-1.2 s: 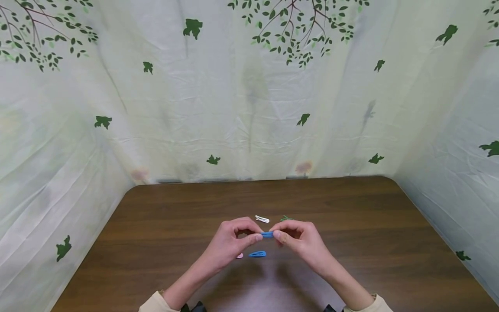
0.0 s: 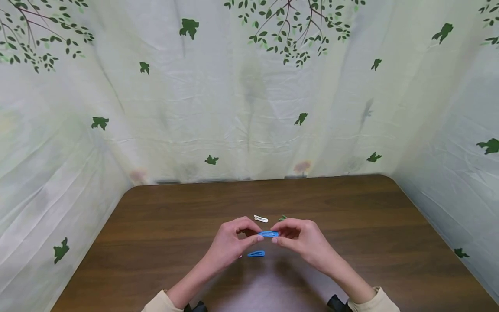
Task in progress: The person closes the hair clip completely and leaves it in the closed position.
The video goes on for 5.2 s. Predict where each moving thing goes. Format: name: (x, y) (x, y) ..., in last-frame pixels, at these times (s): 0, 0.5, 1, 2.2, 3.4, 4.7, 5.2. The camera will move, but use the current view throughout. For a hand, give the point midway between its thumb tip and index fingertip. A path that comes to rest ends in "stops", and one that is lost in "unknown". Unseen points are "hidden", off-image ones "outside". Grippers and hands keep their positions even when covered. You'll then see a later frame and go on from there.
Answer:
blue snap hair clip: (269, 234) (272, 238) (274, 242) (279, 248) stops
left hand: (257, 236) (259, 240) (261, 244) (266, 251) (265, 251) (241, 223) (242, 220)
right hand: (264, 236) (268, 240) (270, 244) (275, 250) (276, 250) (263, 220) (259, 217)

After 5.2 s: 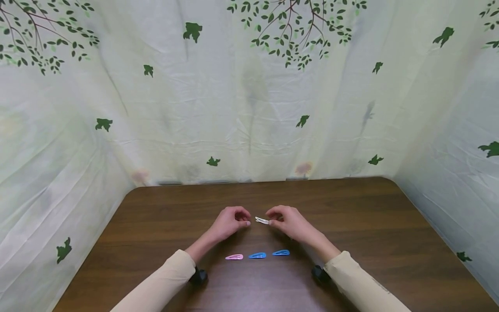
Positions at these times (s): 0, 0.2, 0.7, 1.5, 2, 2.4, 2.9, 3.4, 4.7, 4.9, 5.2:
white snap hair clip: (262, 220) (262, 220) (262, 220) (261, 224) (261, 225) (262, 224) (262, 220) (263, 218) (258, 227) (258, 229) (257, 232)
left hand: (243, 221) (244, 223) (244, 222) (244, 223) (242, 224) (242, 224) (241, 223) (241, 221) (243, 229) (244, 232) (246, 235)
right hand: (260, 219) (259, 220) (258, 220) (258, 223) (257, 224) (258, 223) (258, 220) (260, 219) (257, 228) (256, 230) (256, 234)

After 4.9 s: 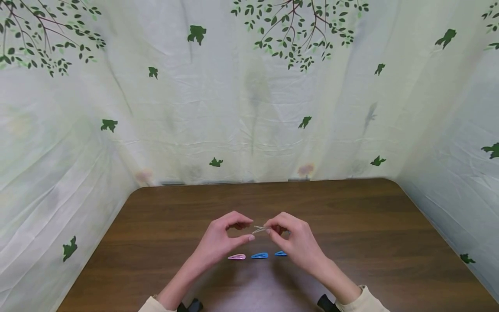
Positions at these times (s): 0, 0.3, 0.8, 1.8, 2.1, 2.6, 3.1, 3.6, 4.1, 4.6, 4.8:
white snap hair clip: (260, 229) (260, 232) (260, 235) (263, 238) (264, 236) (262, 238) (260, 241) (255, 247) (249, 254) (242, 260) (240, 263)
left hand: (247, 231) (249, 235) (249, 239) (251, 239) (252, 238) (249, 239) (246, 243) (242, 250) (235, 258) (228, 261) (226, 264)
right hand: (259, 230) (259, 233) (258, 237) (260, 239) (261, 235) (260, 238) (255, 245) (251, 250) (246, 258) (240, 264) (238, 266)

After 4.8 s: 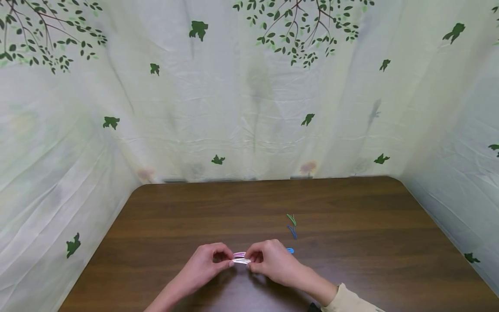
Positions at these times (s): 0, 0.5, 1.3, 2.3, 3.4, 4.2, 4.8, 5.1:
white snap hair clip: (242, 261) (238, 267) (239, 269) stops
left hand: (228, 261) (224, 267) (224, 271) (222, 270) (241, 240) (251, 230) (261, 227) (265, 227)
right hand: (240, 264) (237, 270) (236, 272) (238, 271) (264, 250) (289, 239) (290, 234) (289, 233)

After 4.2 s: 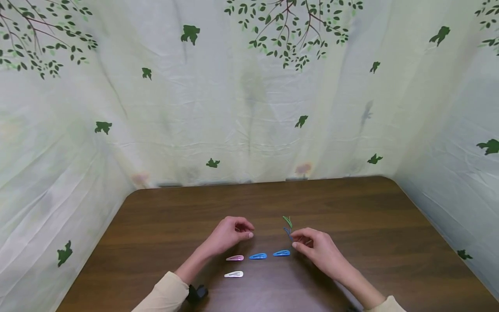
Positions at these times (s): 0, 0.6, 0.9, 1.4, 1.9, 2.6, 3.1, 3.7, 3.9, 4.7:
blue snap hair clip: (288, 233) (288, 233) (288, 233) (288, 232) (287, 232) (286, 234) (284, 232) (279, 230) (279, 228) (272, 233)
left hand: (246, 233) (257, 230) (260, 229) (263, 229) (264, 230) (264, 232) (261, 233) (259, 231) (258, 231) (257, 236)
right hand: (285, 241) (286, 236) (284, 235) (282, 236) (281, 234) (282, 236) (279, 232) (276, 231) (275, 229) (268, 234)

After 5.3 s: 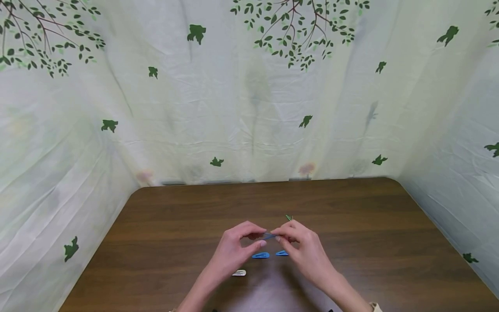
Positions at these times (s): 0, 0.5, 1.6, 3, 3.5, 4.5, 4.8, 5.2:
blue snap hair clip: (270, 235) (267, 236) (267, 242) (264, 256) (264, 262) (263, 265) stops
left hand: (259, 238) (255, 240) (255, 245) (249, 257) (249, 264) (248, 267) (248, 269) (249, 271)
right hand: (267, 237) (264, 237) (264, 239) (261, 260) (261, 266) (261, 266) stops

